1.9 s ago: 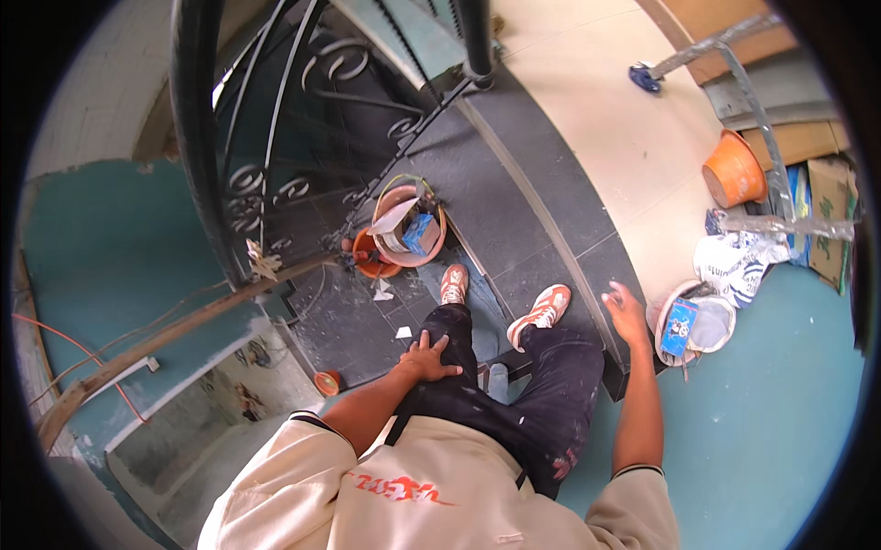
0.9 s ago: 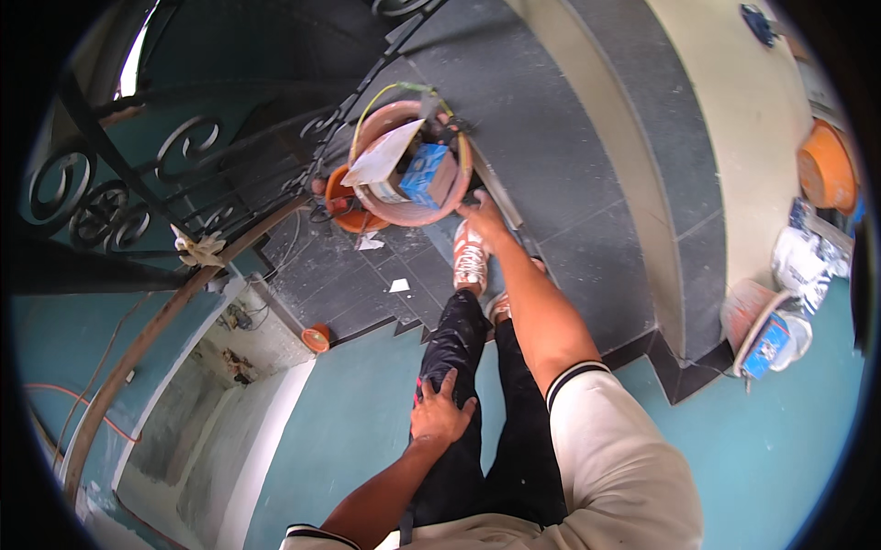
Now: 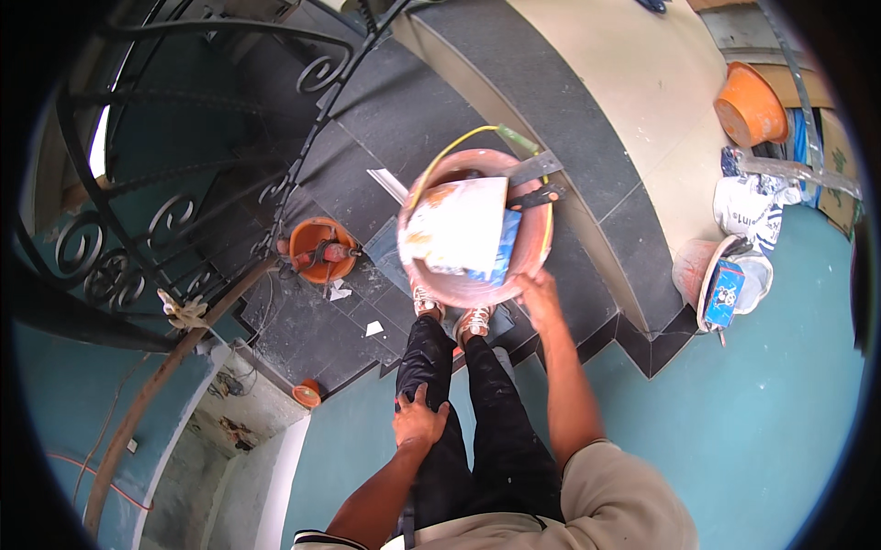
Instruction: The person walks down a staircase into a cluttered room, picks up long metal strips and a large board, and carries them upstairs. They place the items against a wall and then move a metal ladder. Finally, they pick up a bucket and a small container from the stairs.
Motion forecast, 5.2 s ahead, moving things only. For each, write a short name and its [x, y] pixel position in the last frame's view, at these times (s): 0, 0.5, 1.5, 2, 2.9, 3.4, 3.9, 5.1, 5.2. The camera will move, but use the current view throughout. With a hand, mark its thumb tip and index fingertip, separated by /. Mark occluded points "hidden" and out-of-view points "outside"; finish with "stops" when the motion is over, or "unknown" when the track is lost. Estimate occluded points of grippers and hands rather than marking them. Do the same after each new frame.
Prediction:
pink bucket with yellow handle: [476, 228] [508, 233] stops
stained white sheet: [456, 224] [484, 232] [637, 242] stops
blue cardboard box: [504, 247] [504, 247] [511, 228] [583, 260] [665, 241] stops
small white plastic tub: [341, 223] [341, 223] [341, 223] [470, 231] [419, 320] [442, 336] [424, 331] [468, 335] [470, 338]
hammer with orange and black handle: [534, 198] [534, 198] [534, 198] [534, 198] [534, 198] [557, 192] [562, 224] [708, 325] [707, 322]
metal try square: [531, 168] [531, 168] [531, 168] [531, 168] [531, 168] [548, 173] [569, 241] [728, 325] [725, 327]
left hand: [446, 407]/[421, 385] [445, 407]/[419, 384] [451, 364]/[432, 345] [498, 255]/[454, 231] [409, 360]/[384, 331] [424, 377]/[401, 350] [415, 378]/[390, 349] [477, 398]/[455, 355] [480, 399]/[458, 355]
right hand: [513, 275]/[513, 275] [523, 253]/[532, 248] [493, 248]/[528, 217] [600, 280]/[620, 252] [500, 239]/[515, 230] [510, 210]/[504, 198] [515, 224]/[515, 214] [685, 339]/[706, 335] [690, 334]/[710, 329]

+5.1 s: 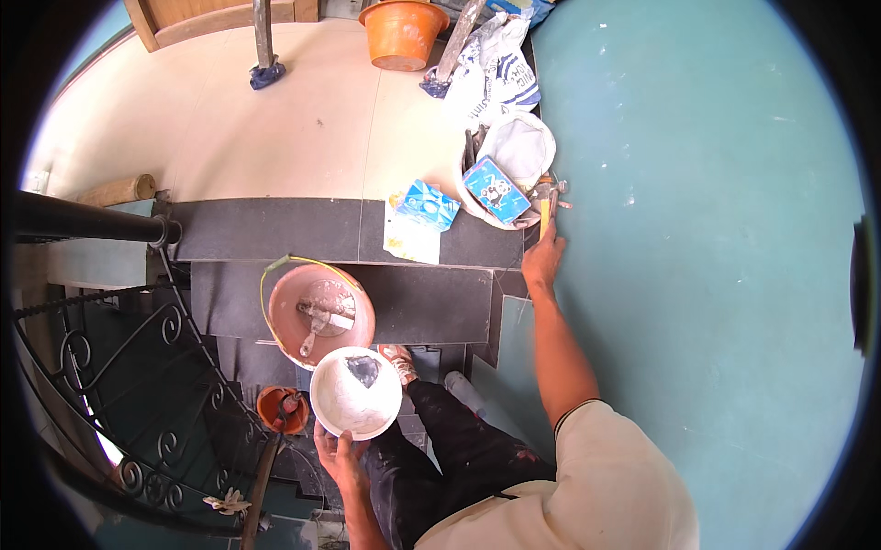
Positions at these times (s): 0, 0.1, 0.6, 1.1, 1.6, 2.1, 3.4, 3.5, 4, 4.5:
small white plastic tub: [355, 393] [356, 395] [357, 392] [356, 395] [351, 419] [344, 394] [327, 320] stops
hammer with orange and black handle: [545, 216] [543, 214] [537, 249] stops
metal try square: [559, 197] [558, 202] [549, 260] [529, 250] [517, 245] stops
wide plaster-covered putty knife: [315, 331] [315, 331] [315, 331] [315, 331] [315, 331] [325, 327] [362, 324] [363, 341] [341, 368] [325, 358]
narrow plaster-covered putty knife: [326, 315] [326, 315] [326, 315] [326, 315] [326, 315] [321, 312] [347, 331] [346, 342] [329, 361] [340, 370]
left hand: [346, 434]/[323, 417] [346, 434]/[322, 416] [347, 433]/[325, 416] [349, 439]/[325, 426] [344, 451]/[326, 447] [332, 427]/[310, 423] [340, 362]/[341, 362] [341, 359]/[354, 356] [350, 366]/[351, 362] [356, 375]/[348, 365]
right hand: [535, 247]/[556, 223] [535, 239]/[554, 214] [550, 239]/[562, 231] [533, 202]/[546, 193] [318, 330]/[334, 303] [346, 330]/[352, 320] [369, 323]/[370, 319] [369, 344]/[368, 335] [362, 366]/[353, 346] [347, 354]/[344, 341]

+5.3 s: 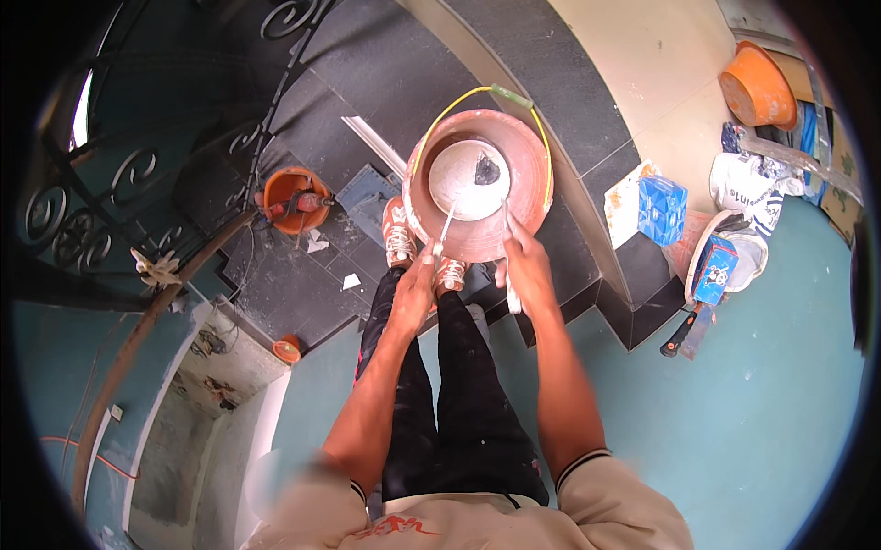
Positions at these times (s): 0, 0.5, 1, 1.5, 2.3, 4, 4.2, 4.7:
wide plaster-covered putty knife: [509, 261] [490, 238] [455, 252] [458, 261] [451, 232] [459, 264] [464, 263] [494, 267]
narrow plaster-covered putty knife: [442, 236] [455, 253] [443, 263] [441, 254] [446, 249] [453, 253] [456, 255] [463, 270]
left hand: [441, 267]/[433, 250] [454, 279]/[443, 256] [447, 279]/[441, 254] [448, 271]/[442, 261] [455, 265]/[448, 247] [461, 271]/[449, 248] [461, 268]/[448, 246] [467, 284]/[458, 282]
right hand: [499, 238]/[498, 217] [477, 229]/[474, 208] [467, 260]/[464, 239] [464, 278]/[462, 254] [459, 251]/[457, 234] [458, 245]/[462, 232] [459, 246]/[460, 230] [492, 264]/[492, 244]

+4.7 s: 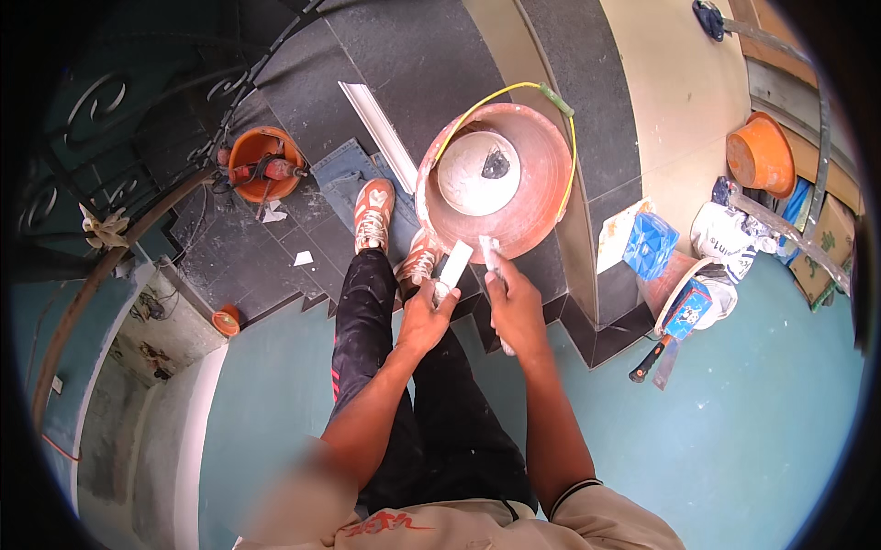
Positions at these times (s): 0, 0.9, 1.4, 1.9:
wide plaster-covered putty knife: [496, 282] [458, 279] [459, 263] [478, 258]
narrow plaster-covered putty knife: [450, 274] [455, 251] [450, 260] [488, 257]
left hand: [453, 289]/[441, 284] [445, 277]/[438, 263] [449, 277]/[438, 260] [481, 277]/[478, 280]
right hand: [492, 277]/[492, 254] [460, 299]/[459, 275] [474, 280]/[477, 258] [494, 256]/[481, 261]

